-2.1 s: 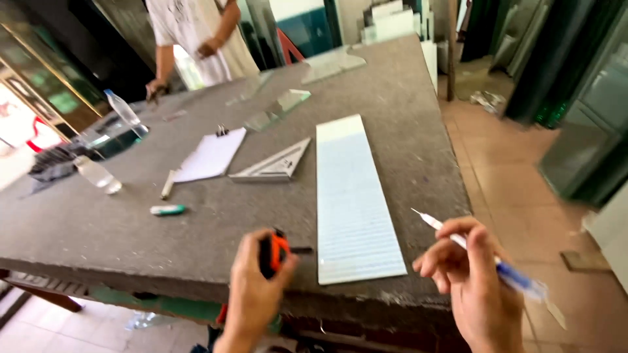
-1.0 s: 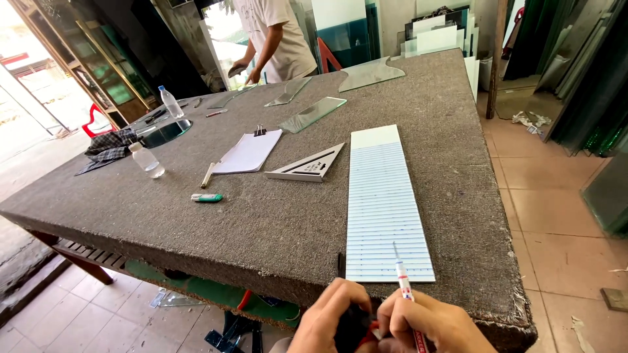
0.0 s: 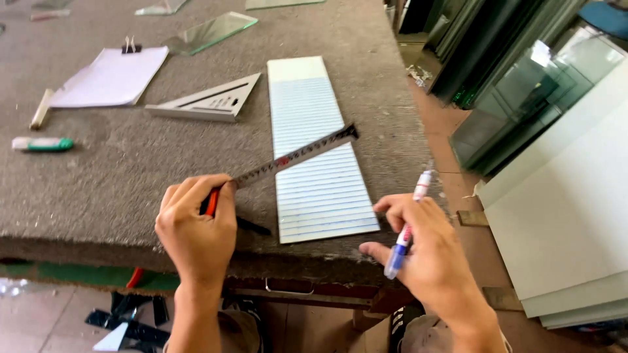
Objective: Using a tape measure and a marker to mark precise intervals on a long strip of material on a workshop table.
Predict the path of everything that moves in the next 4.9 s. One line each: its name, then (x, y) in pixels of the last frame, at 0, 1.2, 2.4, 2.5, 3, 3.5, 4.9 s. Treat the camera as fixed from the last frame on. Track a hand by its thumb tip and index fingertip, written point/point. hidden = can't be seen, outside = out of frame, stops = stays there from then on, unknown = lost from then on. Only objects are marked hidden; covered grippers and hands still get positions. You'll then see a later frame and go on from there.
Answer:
orange and black tape measure: (209, 203) (222, 206) (230, 200) (235, 199) (231, 200) stops
white marker with blue cap: (408, 226) (442, 210) (384, 179) (380, 176) (378, 180) (379, 179) (355, 186)
left hand: (228, 183)/(235, 184) (236, 192)/(237, 193) (245, 190)/(239, 193) (248, 190)/(241, 191) (244, 189)/(239, 195) stops
right hand: (364, 246)/(404, 234) (451, 182)/(421, 187) (346, 173)/(351, 177) (342, 172)/(349, 176) (344, 173)/(352, 182) (340, 183)/(347, 177) (314, 187)/(323, 196)

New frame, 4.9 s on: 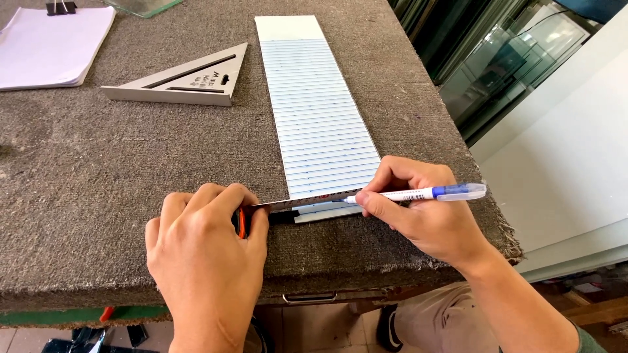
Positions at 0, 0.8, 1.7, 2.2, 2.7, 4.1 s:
white marker with blue cap: (414, 194) (418, 192) (405, 195) (406, 194) (396, 197) (389, 198)
right hand: (358, 198)/(370, 208) (360, 196)/(371, 206) (349, 198)/(361, 210) (349, 198)/(362, 210) (341, 201)/(352, 211) (333, 202)/(344, 212)

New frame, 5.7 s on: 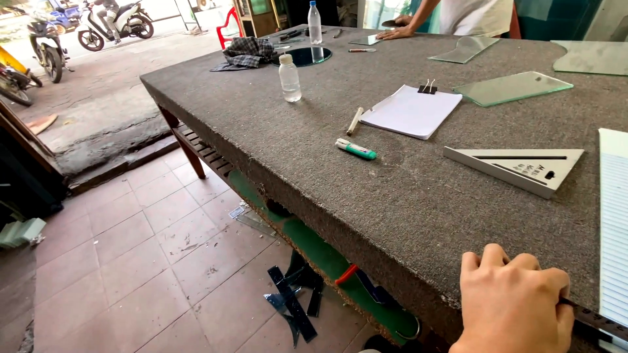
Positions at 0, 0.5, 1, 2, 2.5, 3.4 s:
orange and black tape measure: (563, 302) (539, 309) (490, 285) (495, 281) stops
left hand: (569, 307)/(557, 297) (570, 315)/(555, 298) (514, 286)/(513, 287) (518, 281)/(520, 287) stops

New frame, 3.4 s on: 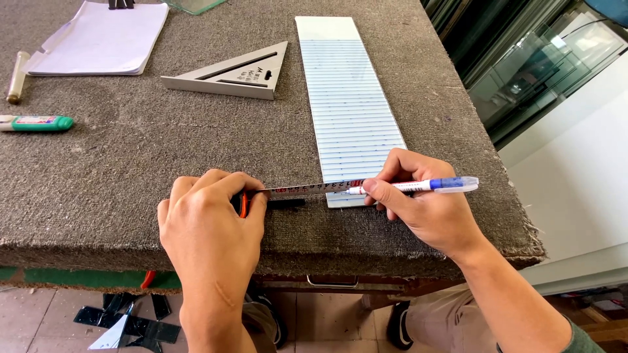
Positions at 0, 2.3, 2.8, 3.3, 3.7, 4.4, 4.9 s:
orange and black tape measure: (241, 204) (256, 196) (262, 197) (257, 192) (282, 185) (280, 191) (281, 191)
white marker with blue cap: (411, 186) hidden hidden (528, 218) (521, 225) (499, 165) (442, 161)
left hand: (259, 191)/(263, 196) (272, 180)/(274, 174) (277, 183)/(281, 181) (268, 175)/(272, 173) (298, 173)/(295, 172) (299, 176)/(292, 181) (304, 196)/(283, 177)

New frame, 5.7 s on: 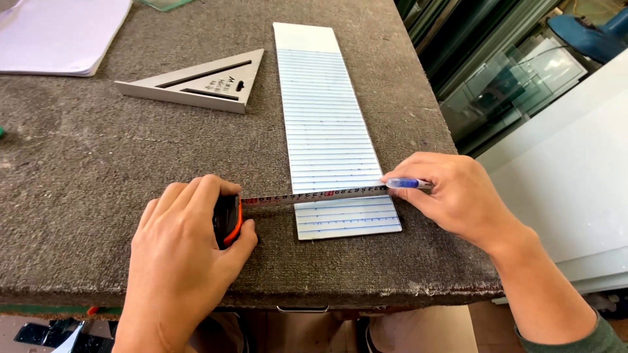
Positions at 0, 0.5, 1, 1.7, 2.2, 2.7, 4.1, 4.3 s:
orange and black tape measure: (228, 220) (228, 219) (229, 222) (128, 240) (130, 237) (108, 232) (134, 221) (140, 217)
white marker with blue cap: (410, 183) (402, 181) (404, 180) (408, 181) (401, 183) (403, 185) (466, 174) (464, 177)
left hand: (249, 226)/(233, 201) (250, 225)/(233, 200) (258, 232)/(237, 202) (155, 253)/(148, 207) (175, 246)/(154, 196) (269, 203)/(270, 198) (262, 199)/(263, 210) (261, 198)/(262, 210)
right hand: (392, 186)/(386, 184) (387, 187)/(393, 188) (389, 186)/(394, 185) (395, 190)/(394, 185) (389, 190)/(389, 185) (389, 192)/(389, 189) (422, 182)/(434, 186) (418, 183)/(424, 188)

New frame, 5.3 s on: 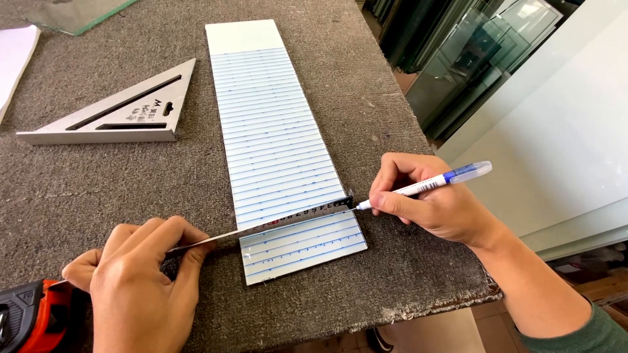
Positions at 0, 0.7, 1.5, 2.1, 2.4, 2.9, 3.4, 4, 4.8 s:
right hand: (370, 199)/(386, 203) (370, 200)/(386, 203) (375, 195)/(392, 201) (368, 204)/(379, 205) (367, 204)/(379, 206) (368, 205)/(379, 206) (364, 205)/(378, 204) (360, 209)/(373, 205) (361, 210)/(373, 207)

